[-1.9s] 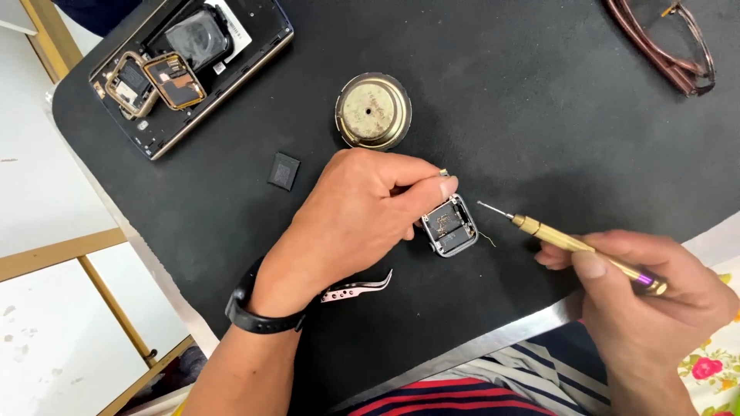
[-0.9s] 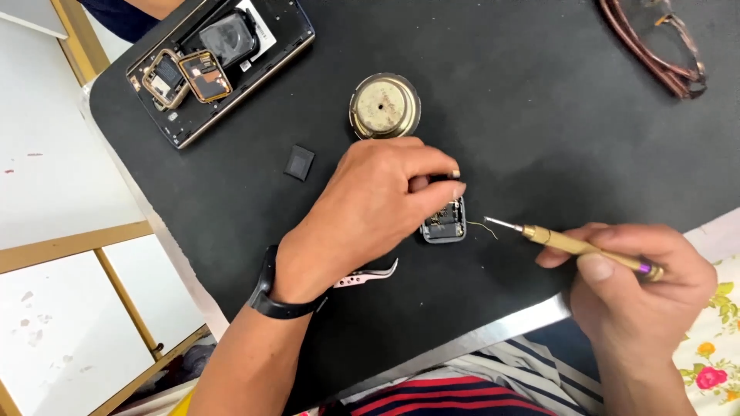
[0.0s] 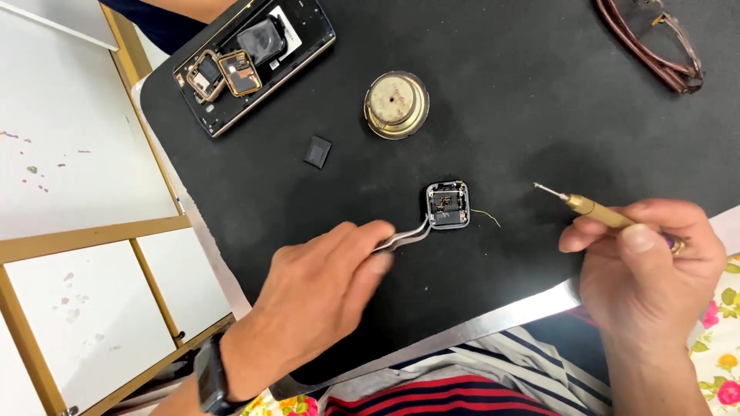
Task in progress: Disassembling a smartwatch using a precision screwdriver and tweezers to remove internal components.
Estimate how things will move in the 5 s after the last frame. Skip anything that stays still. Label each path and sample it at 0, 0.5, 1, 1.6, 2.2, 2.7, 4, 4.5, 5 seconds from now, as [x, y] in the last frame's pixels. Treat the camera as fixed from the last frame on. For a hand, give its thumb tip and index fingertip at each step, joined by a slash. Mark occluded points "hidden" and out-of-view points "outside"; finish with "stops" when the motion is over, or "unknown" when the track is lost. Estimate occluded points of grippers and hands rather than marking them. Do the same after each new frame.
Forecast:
gold precision screwdriver: [610, 217] [608, 227] [604, 230] stops
pink curved tweezers: [387, 243] [427, 213] [425, 207] [422, 204] [423, 205] stops
left hand: [381, 261]/[389, 231] [402, 222]/[416, 198] [388, 227]/[413, 191] [385, 226]/[411, 188] [385, 226]/[412, 189] [386, 237]/[411, 198] [395, 239]/[408, 202] stops
right hand: [630, 232]/[638, 216] [635, 242]/[636, 224] [628, 242]/[631, 224] [629, 242]/[630, 224] [628, 241]/[628, 223] [628, 241]/[627, 224] [633, 245]/[631, 227] stops

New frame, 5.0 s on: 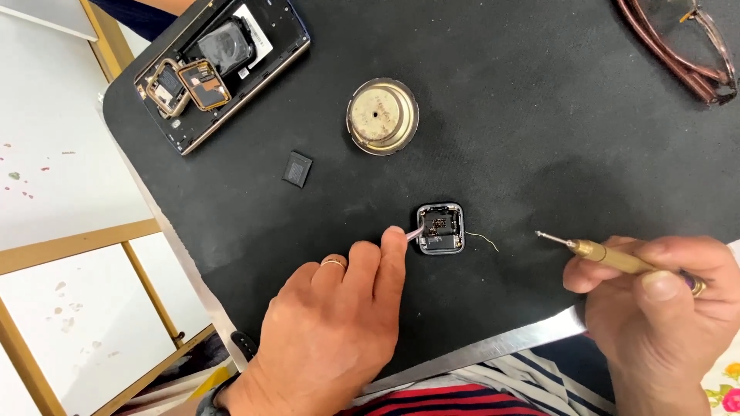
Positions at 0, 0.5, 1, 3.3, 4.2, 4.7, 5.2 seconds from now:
gold precision screwdriver: [621, 260] [618, 258] [616, 258] [598, 240] [614, 239] [615, 243] [611, 247]
pink curved tweezers: [412, 235] [408, 231] [409, 234] [306, 258] [372, 255] [429, 235] [428, 232]
left hand: [376, 270]/[391, 226] [374, 268]/[388, 223] [375, 272]/[389, 226] [383, 332]/[388, 326] [354, 285]/[363, 250] [406, 248]/[413, 212] [391, 256]/[413, 211]
right hand: [653, 280]/[656, 256] [653, 278]/[652, 255] [650, 277]/[651, 254] [622, 270]/[645, 246] [629, 269]/[652, 255] stops

